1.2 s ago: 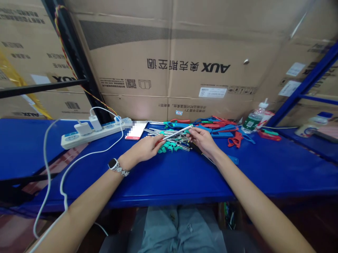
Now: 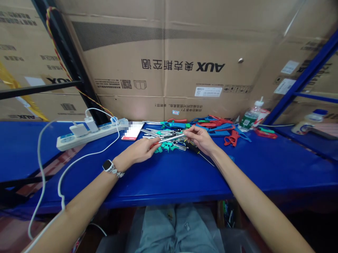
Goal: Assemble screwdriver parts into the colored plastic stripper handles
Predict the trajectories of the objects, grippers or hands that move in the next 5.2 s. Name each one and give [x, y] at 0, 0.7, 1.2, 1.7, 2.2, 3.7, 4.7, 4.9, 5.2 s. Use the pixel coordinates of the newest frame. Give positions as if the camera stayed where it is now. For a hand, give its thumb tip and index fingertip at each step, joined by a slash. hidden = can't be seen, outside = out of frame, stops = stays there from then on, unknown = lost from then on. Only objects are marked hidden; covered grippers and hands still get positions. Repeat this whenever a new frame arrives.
left hand: [162, 145]/[158, 150] [161, 144]/[158, 147] [160, 143]/[158, 146] [161, 142]/[161, 141] [161, 141]/[159, 142] [161, 141]/[158, 145] [162, 145]/[157, 148] [163, 145]/[158, 149] [165, 144]/[162, 146]
right hand: [185, 133]/[187, 134] [185, 128]/[188, 131] [185, 131]/[188, 132] [185, 129]/[187, 131] [186, 127]/[188, 136] [183, 127]/[186, 137] [182, 128]/[182, 132] [179, 131]/[185, 134] [186, 125]/[185, 133]

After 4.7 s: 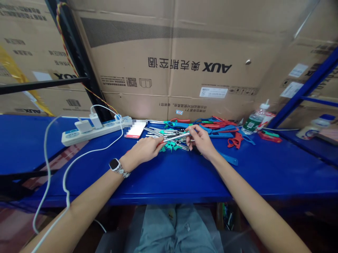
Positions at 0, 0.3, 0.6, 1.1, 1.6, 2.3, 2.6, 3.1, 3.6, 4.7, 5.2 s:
red plastic handle with metal shaft: [162, 141] [164, 142] [167, 142] [164, 139] [163, 138] [164, 140] [163, 140] [165, 141] [170, 139] [173, 134] [167, 140]
small green plastic collar: [192, 128] [193, 132] [195, 129] [197, 125] [190, 130] [190, 132] [189, 135] [187, 137] hidden [169, 120] hidden
left hand: [165, 144]/[159, 147] [166, 145]/[161, 148] [168, 143]/[165, 145] [165, 141]/[160, 145] [164, 140]/[160, 145] [165, 141]/[160, 146] [164, 141]/[160, 146] [167, 142]/[163, 146] [167, 146]/[170, 135] [175, 117]/[178, 127] [166, 129]/[170, 142]
right hand: [187, 128]/[186, 132] [184, 131]/[189, 134] [190, 126]/[189, 133] [194, 121]/[194, 131] [190, 131]/[189, 128] [192, 132]/[194, 132] [190, 134]/[193, 135] [186, 134]/[190, 137] [169, 141]/[173, 141] [169, 149]/[171, 148] [174, 150]/[176, 155]

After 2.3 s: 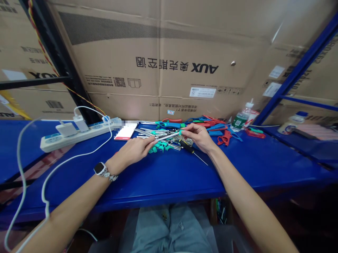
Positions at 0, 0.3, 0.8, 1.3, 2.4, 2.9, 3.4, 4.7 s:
red plastic handle with metal shaft: [155, 141] [154, 141] [156, 141] [161, 140] [164, 135] [158, 141] [156, 159] [155, 158]
small green plastic collar: [181, 131] [180, 135] [177, 137] hidden [158, 121] hidden hidden hidden
black and yellow screwdriver: [191, 150] [191, 150] [191, 150] [191, 150] [191, 150] hidden hidden [164, 123]
left hand: [155, 142]/[152, 147] [155, 142]/[152, 147] [158, 143]/[154, 148] [159, 147]/[161, 136] [164, 117]/[168, 128] [155, 130]/[161, 143] [159, 143]/[145, 156] [167, 141]/[166, 142]
right hand: [182, 132]/[185, 132] [181, 133]/[183, 135] [176, 134]/[181, 137] [159, 142]/[164, 142] [159, 149]/[162, 149] [165, 151]/[167, 156] [164, 163]/[167, 157] [160, 120]/[165, 120]

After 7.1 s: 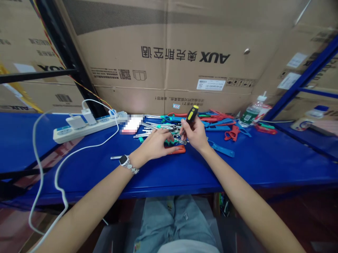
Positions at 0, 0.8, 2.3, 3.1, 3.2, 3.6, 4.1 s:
red plastic handle with metal shaft: [168, 150] [162, 149] [153, 150] [153, 150] [153, 150] [153, 150] [156, 152]
black and yellow screwdriver: [190, 120] [184, 123] [179, 123] [175, 123] [176, 122] [175, 122] [175, 126]
left hand: [179, 148]/[173, 143] [171, 152]/[162, 151] [188, 119]/[178, 117] [182, 115]/[182, 117] [182, 115]/[184, 116] [185, 115]/[182, 117] [171, 145]/[168, 141]
right hand: [180, 119]/[184, 122] [175, 124]/[179, 125] [168, 131]/[172, 129] [169, 130]/[172, 130] [170, 130]/[175, 132] [168, 132]/[173, 130] [168, 133]/[172, 133]

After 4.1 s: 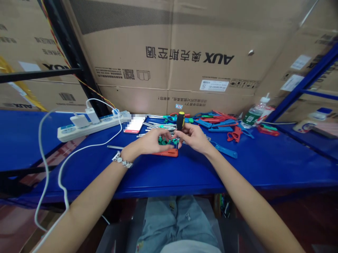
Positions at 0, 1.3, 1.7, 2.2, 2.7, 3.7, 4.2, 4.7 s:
red plastic handle with metal shaft: [161, 152] [168, 148] [161, 149] [161, 149] [161, 149] [166, 147] stops
left hand: [175, 146]/[171, 141] [175, 152]/[170, 148] [197, 117]/[185, 114] [193, 112]/[194, 113] [191, 114]/[195, 119] [175, 147]/[174, 143] [177, 150]/[175, 147] [177, 151]/[174, 147]

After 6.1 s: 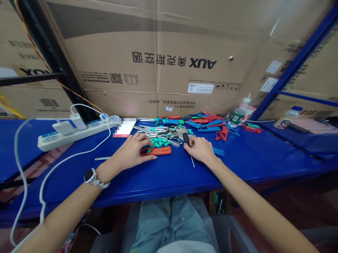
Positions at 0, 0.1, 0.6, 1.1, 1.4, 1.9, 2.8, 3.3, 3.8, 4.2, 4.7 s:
red plastic handle with metal shaft: [149, 151] [151, 152] [166, 138] [165, 115] stops
blue plastic handle with metal shaft: [169, 122] [169, 122] [169, 122] [169, 122] [169, 122] [163, 116] [167, 116] [167, 119] [172, 119] stops
blue plastic handle shell: [193, 124] [193, 124] [193, 124] hidden hidden hidden hidden hidden hidden [196, 123] [209, 123]
left hand: [159, 157]/[154, 149] [156, 157]/[154, 151] [167, 142]/[167, 137] [156, 116]/[159, 115] [155, 117]/[158, 118] [157, 125]/[156, 126] [156, 123]/[158, 125] [164, 145]/[165, 147] [171, 136]/[173, 138] [185, 122]/[189, 122] [193, 124]/[195, 116]
right hand: [186, 144]/[192, 149] [185, 146]/[191, 149] [170, 144]/[169, 138] [174, 118]/[172, 115] [173, 119]/[172, 116] [170, 122]/[170, 120] [171, 123]/[172, 120] [173, 124]/[172, 120] [191, 129]/[187, 128] [196, 128]/[195, 123] [210, 120]/[205, 122]

